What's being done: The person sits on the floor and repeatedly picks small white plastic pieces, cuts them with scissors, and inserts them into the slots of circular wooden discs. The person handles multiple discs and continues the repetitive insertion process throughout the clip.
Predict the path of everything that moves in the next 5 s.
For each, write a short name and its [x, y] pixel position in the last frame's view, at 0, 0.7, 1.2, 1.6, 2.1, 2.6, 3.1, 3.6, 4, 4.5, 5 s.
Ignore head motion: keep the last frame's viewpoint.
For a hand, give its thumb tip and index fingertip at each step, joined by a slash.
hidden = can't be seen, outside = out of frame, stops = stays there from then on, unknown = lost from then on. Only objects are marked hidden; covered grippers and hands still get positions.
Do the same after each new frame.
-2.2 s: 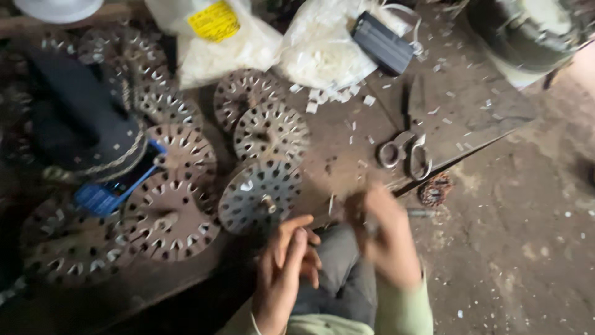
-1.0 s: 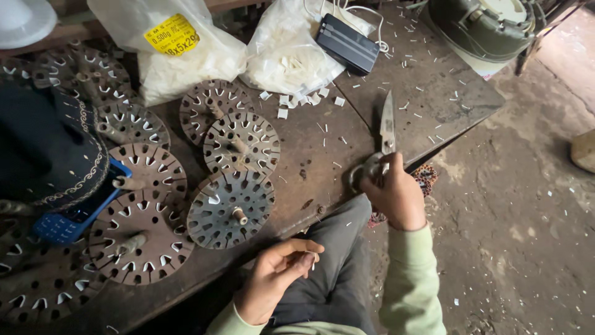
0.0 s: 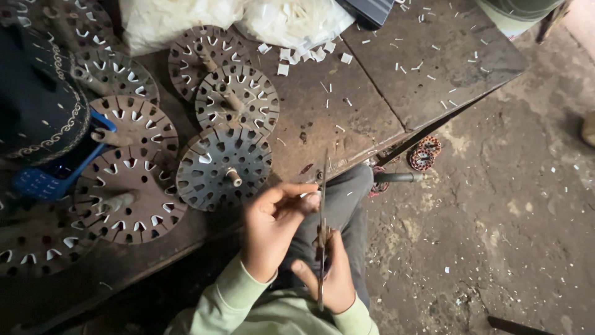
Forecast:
large metal scissors: [323, 228] [321, 225] [383, 148] [393, 99] [386, 95] stops
small white plastic piece: [311, 195] [310, 201] [308, 207] [296, 211] [275, 223] [243, 210] [234, 178] [224, 147] [226, 145] hidden hidden
small white plastic piece: [346, 59] [346, 59] [346, 59] [346, 59] [346, 59] [346, 59] [346, 59] [346, 59] [346, 59] [346, 59] [339, 101]
left hand: [310, 204]/[311, 191] [300, 206]/[306, 198] [303, 210]/[306, 202] [292, 210]/[296, 200] [273, 221]/[273, 217] [243, 208]/[244, 201] [219, 160]/[201, 132] [227, 160]/[195, 125] [237, 156]/[214, 125] [228, 153]/[214, 129] [232, 145]/[219, 130]
right hand: [295, 265]/[316, 243] [303, 252]/[322, 253] [364, 189]/[372, 190] [373, 125]/[385, 118] [285, 232]/[286, 218] [256, 210]/[260, 206] [241, 153]/[241, 142] [241, 152]/[265, 107] [248, 139]/[254, 118] [235, 141]/[246, 117] [343, 57]/[353, 36]

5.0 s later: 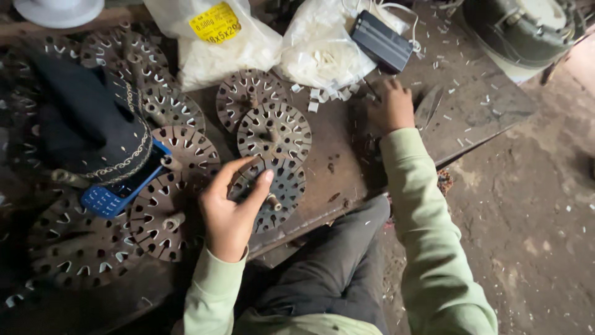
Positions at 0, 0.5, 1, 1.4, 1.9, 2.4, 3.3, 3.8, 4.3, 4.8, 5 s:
large metal scissors: [424, 116] [424, 116] [424, 116] [414, 131] [421, 163] [375, 256] [345, 244] [401, 136] [385, 141] stops
small white plastic piece: [364, 136] [359, 185] [352, 240] [342, 229] [331, 222] [335, 206] [317, 204] [318, 228] [301, 238] [254, 228] hidden
left hand: [267, 174]/[256, 159] [318, 222]/[317, 196] [343, 240]/[348, 231] [333, 228]/[337, 223] [331, 222]/[335, 215] [335, 213]/[337, 200] [318, 214]/[317, 199] [318, 224]/[322, 215] [301, 235]/[303, 225] [257, 234]/[255, 215] [245, 228]/[219, 200]
right hand: [363, 97]/[373, 79] [365, 188]/[359, 188] [356, 240]/[355, 240] [382, 139]/[408, 140] [399, 184]/[413, 180] [344, 286]/[348, 256] [328, 262]/[341, 269] [389, 155]/[401, 150] [313, 241]/[319, 230] [283, 232]/[280, 224] [262, 216]/[258, 202]

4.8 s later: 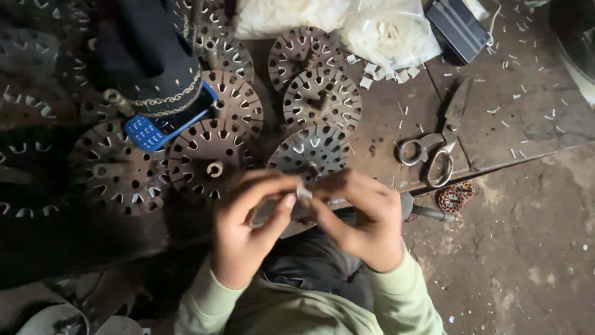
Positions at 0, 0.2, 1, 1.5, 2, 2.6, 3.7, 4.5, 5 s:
large metal scissors: [446, 136] [446, 136] [446, 136] [446, 136] [446, 136] [446, 136] [446, 139] [416, 239] [366, 225]
blue-grey slotted disc with shaft: [309, 160] [309, 160] [310, 163] [310, 158] [314, 159] [295, 163] stops
small white plastic piece: [303, 193] hidden hidden hidden hidden [268, 169] stops
small white plastic piece: hidden hidden hidden hidden hidden [399, 126] [334, 194] [360, 191] [346, 188]
left hand: [289, 200]/[292, 181] [278, 192]/[259, 159] [294, 180]/[281, 140] [298, 160]/[284, 143] [294, 162]/[290, 149] [277, 182]/[264, 166] [334, 198]/[339, 187] [355, 195]/[359, 184] [344, 208]/[347, 182]
right hand: [317, 205]/[317, 196] [297, 183]/[298, 168] [299, 166]/[315, 153] [304, 152]/[317, 109] [388, 95]/[397, 82] [386, 115]/[381, 106] [408, 164]/[429, 159] [364, 258]/[377, 252] [332, 255]/[356, 246]

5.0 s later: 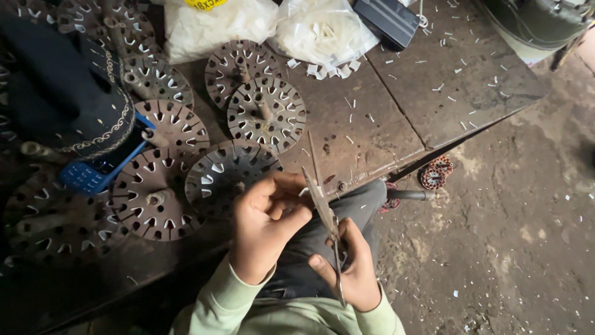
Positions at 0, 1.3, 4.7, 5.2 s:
large metal scissors: [330, 223] [414, 113] [391, 119] [391, 119]
blue-grey slotted disc with shaft: [232, 180] [232, 180] hidden [264, 159]
left hand: [308, 211]/[305, 184] [298, 200]/[300, 189] [250, 157]/[243, 133] [255, 172]/[231, 147]
right hand: [308, 258]/[332, 244] [401, 130]/[416, 137] [284, 242]/[289, 232] [282, 163]/[287, 152]

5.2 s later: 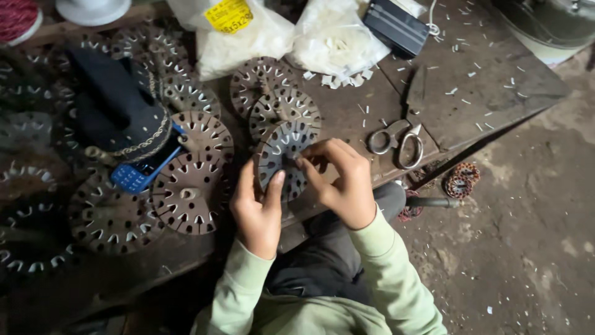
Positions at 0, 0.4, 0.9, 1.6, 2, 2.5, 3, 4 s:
blue-grey slotted disc with shaft: [286, 160] [275, 170] [276, 166] [277, 172] [277, 172] [282, 163] [279, 163] [278, 171]
left hand: [279, 174]/[257, 151] [265, 174]/[254, 136] [265, 174]/[253, 137] [267, 161]/[262, 153] [258, 165]/[247, 141] [261, 163]/[256, 138] stops
right hand: [304, 163]/[308, 153] [280, 170]/[278, 155] [278, 160]/[279, 151] [281, 175]/[278, 155] [276, 165]/[277, 151] [281, 150]/[285, 142] [280, 159]/[280, 144] [272, 158]/[280, 139]

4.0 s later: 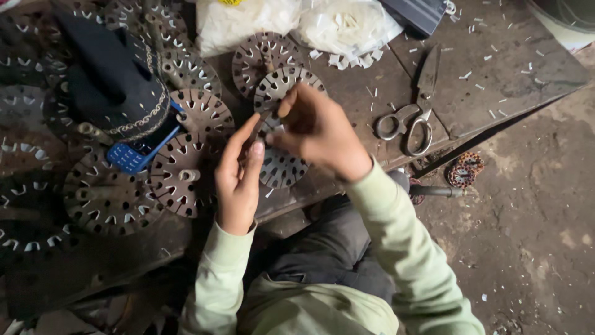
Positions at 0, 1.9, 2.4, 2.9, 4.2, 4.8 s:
large metal scissors: [420, 106] [420, 106] [420, 106] hidden [423, 102] [432, 163]
blue-grey slotted disc with shaft: [282, 154] [245, 141] [263, 157] stops
left hand: [261, 146]/[255, 118] [242, 135]/[231, 116] [260, 139]/[245, 118] [267, 166]/[264, 158] [352, 179]/[353, 174] [347, 178]/[349, 165]
right hand: [276, 140]/[285, 120] [359, 188]/[362, 180] [393, 120]/[398, 107] [373, 61]/[378, 58] [386, 136]/[405, 123] [420, 188]/[413, 184]

